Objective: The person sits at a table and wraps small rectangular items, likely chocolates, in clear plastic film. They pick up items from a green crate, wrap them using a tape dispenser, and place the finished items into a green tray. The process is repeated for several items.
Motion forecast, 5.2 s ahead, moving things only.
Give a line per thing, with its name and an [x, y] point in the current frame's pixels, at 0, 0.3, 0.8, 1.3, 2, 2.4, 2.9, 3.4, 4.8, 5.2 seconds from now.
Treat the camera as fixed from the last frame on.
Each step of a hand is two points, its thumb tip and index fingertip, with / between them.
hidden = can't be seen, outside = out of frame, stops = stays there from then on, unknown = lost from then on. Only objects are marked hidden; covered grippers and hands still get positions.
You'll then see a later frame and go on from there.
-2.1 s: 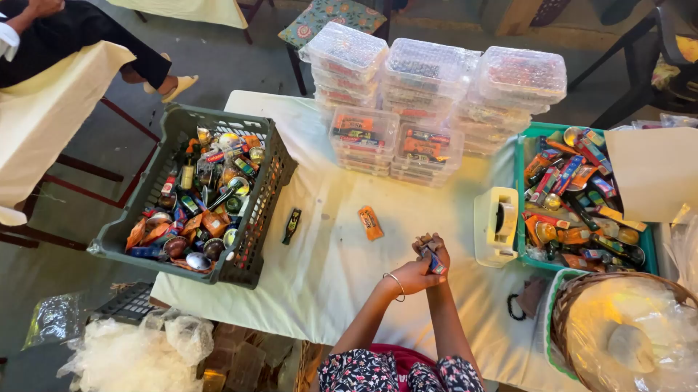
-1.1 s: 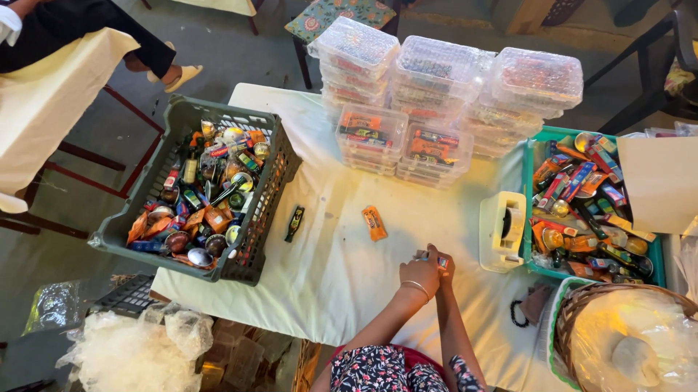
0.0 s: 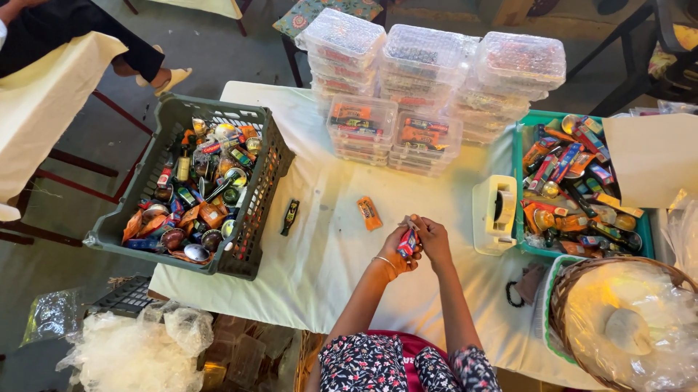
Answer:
small red and blue box: [408, 243] [411, 245] [415, 250] [417, 251] [418, 250] [415, 239] [392, 227] [370, 224] [383, 255] [383, 255]
brown sandpaper piece: [411, 223] [415, 223] [416, 223] [417, 222] [417, 225] [420, 212] [417, 212] [409, 219] [419, 218] [423, 213]
left hand: [408, 222]/[415, 239] [406, 224]/[414, 236] [413, 224]/[421, 242] [413, 223]/[423, 240] [411, 221]/[420, 236] [408, 222]/[412, 230] [405, 216]/[399, 212] [379, 212]/[377, 211] [386, 215]/[403, 210] [388, 221]/[389, 222]
right hand: [414, 215]/[410, 230] [415, 212]/[418, 233] [421, 211]/[414, 225] [423, 213]/[418, 228] [425, 215]/[422, 222] [417, 215]/[426, 198] [438, 206]/[423, 198] [421, 222]/[421, 216] [451, 203]/[450, 201] [442, 206]/[441, 206]

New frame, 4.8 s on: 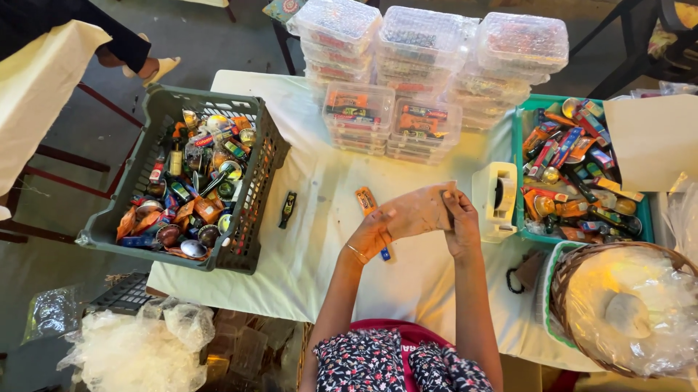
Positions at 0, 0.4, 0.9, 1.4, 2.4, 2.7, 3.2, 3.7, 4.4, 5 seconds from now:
brown sandpaper piece: [417, 210] [421, 205] [391, 211] [393, 203] [394, 214] [408, 222] [395, 211] [408, 216] [411, 223] [436, 212]
left hand: [384, 208]/[401, 203] [386, 213]/[387, 215] [370, 201]/[384, 210] [374, 194]/[395, 217] [384, 218]/[395, 211] [382, 226]/[401, 224] [387, 216]/[401, 209] [401, 223]/[398, 196] [388, 218]/[397, 217] [377, 237]/[363, 219]
right hand: [449, 194]/[448, 192] [440, 197]/[439, 197] [406, 205]/[406, 201] [395, 216]/[393, 210] [406, 220]/[404, 215] [415, 221]/[426, 226] [427, 227]/[424, 217] [414, 219]/[420, 216] [432, 224]/[420, 223] [441, 212]/[439, 207]

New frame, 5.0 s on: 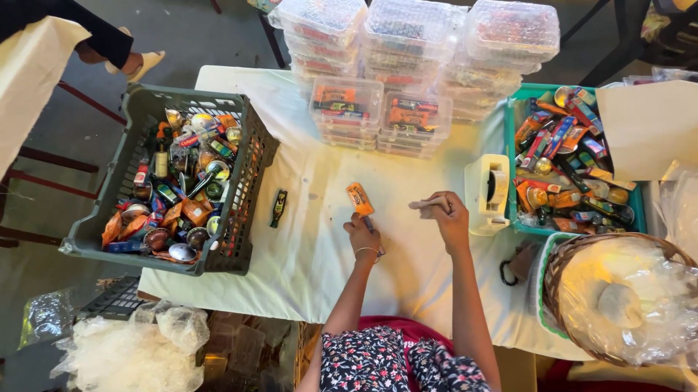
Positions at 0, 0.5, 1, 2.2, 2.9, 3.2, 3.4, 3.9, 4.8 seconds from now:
small red and blue box: [370, 229] [375, 199] [360, 222] [339, 213] [330, 198] [324, 196] [316, 194] [332, 211] [343, 206]
brown sandpaper piece: [428, 205] [367, 216] [367, 228] [341, 210] [335, 195] [315, 221] [310, 219] [334, 187] [348, 178]
left hand: [371, 230]/[356, 213] [369, 200]/[379, 191] [356, 210]/[365, 205] [335, 205]/[348, 193] [323, 189]/[335, 182] [318, 198]/[332, 178] [314, 192]/[329, 175] [332, 200]/[340, 187] [343, 195]/[352, 183]
right hand: [432, 205]/[431, 199] [365, 224]/[362, 210] [365, 231]/[362, 226] [344, 218]/[340, 211] [338, 201]/[333, 197] [317, 232]/[309, 223] [316, 225]/[308, 218] [341, 190]/[335, 186] [356, 179]/[349, 172]

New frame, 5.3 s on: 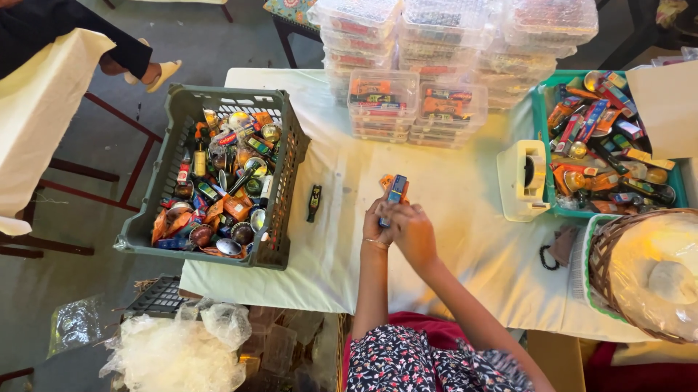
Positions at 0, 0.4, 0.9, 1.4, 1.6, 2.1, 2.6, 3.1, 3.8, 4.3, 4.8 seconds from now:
small red and blue box: [394, 199] [404, 203] [395, 202] [401, 206] [401, 205] [390, 207] [398, 207] [395, 209] [397, 215] [400, 217] [394, 213]
brown sandpaper piece: [389, 212] [427, 173] [383, 224] [422, 177] [409, 192] [384, 231] [409, 187] [390, 214] [398, 197] [391, 213] [389, 209]
left hand: [384, 195]/[396, 179] [397, 196]/[409, 183] [388, 199]/[399, 184] [394, 197]/[406, 186] [395, 195]/[405, 183] [382, 201]/[392, 190] [392, 199]/[399, 186] [382, 200]/[400, 189] [392, 201]/[399, 194] [391, 203]/[402, 202] [387, 202]/[401, 196]
right hand: [393, 219]/[381, 213] [429, 175]/[422, 171] [389, 234]/[379, 226] [428, 183]/[418, 173] [419, 199]/[409, 190] [396, 239]/[382, 232] [416, 188]/[409, 181] [396, 221]/[384, 214] [403, 203]/[399, 197] [402, 218]/[391, 211] [397, 214]/[392, 210]

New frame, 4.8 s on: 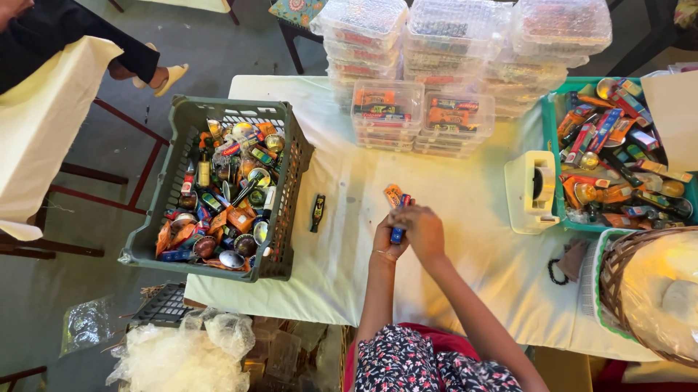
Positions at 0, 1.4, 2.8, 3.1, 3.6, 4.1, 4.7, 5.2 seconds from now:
small red and blue box: [400, 219] [384, 209] [414, 220] [402, 220] [427, 224] [417, 229] stops
brown sandpaper piece: [395, 217] [378, 225] [411, 196] [398, 230] [444, 232] [425, 227] [440, 217] [404, 233]
left hand: [393, 209]/[407, 202] [378, 201]/[391, 198] [410, 208]/[417, 206] [395, 219]/[402, 214] [419, 236]/[430, 213] [405, 243]/[404, 226] [408, 245]/[404, 226] [402, 238]/[401, 222]
right hand: [403, 222]/[399, 218] [381, 240]/[376, 225] [414, 199]/[408, 195] [399, 235]/[393, 228] [452, 233]/[445, 226] [428, 234]/[418, 225] [443, 223]/[438, 216] [405, 246]/[401, 238]

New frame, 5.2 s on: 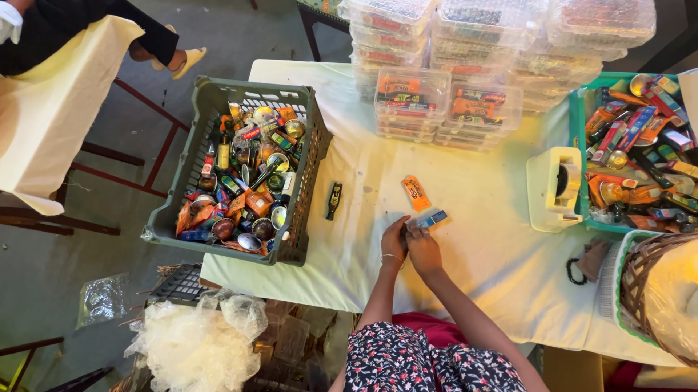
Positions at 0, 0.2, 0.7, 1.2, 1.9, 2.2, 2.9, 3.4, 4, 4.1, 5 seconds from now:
small red and blue box: [429, 221] [430, 221] [428, 219] [440, 208] [409, 187] [419, 188] [428, 198] [433, 196] [429, 197] [433, 195] [433, 203]
brown sandpaper piece: [411, 226] [417, 226] [417, 223] [423, 214] hidden hidden [432, 194] [420, 206] [421, 204] [424, 202] hidden
small orange packet: [416, 193] [416, 193] [416, 193] [416, 193] [398, 179] [381, 178] stops
left hand: [409, 232]/[409, 216] [411, 239]/[411, 218] [412, 237]/[410, 219] [422, 219]/[419, 206] [402, 201]/[411, 196] [403, 201]/[407, 198] [418, 212]/[414, 202] [416, 215]/[412, 201] [414, 217]/[411, 209] stops
right hand: [412, 239]/[408, 231] [418, 235]/[413, 229] [422, 228]/[421, 225] [424, 219]/[419, 215] [402, 211]/[398, 209] [410, 206]/[403, 205] [438, 202]/[422, 192] [428, 211]/[419, 201] [424, 221]/[416, 203] [425, 219]/[417, 201] [420, 215]/[413, 205]

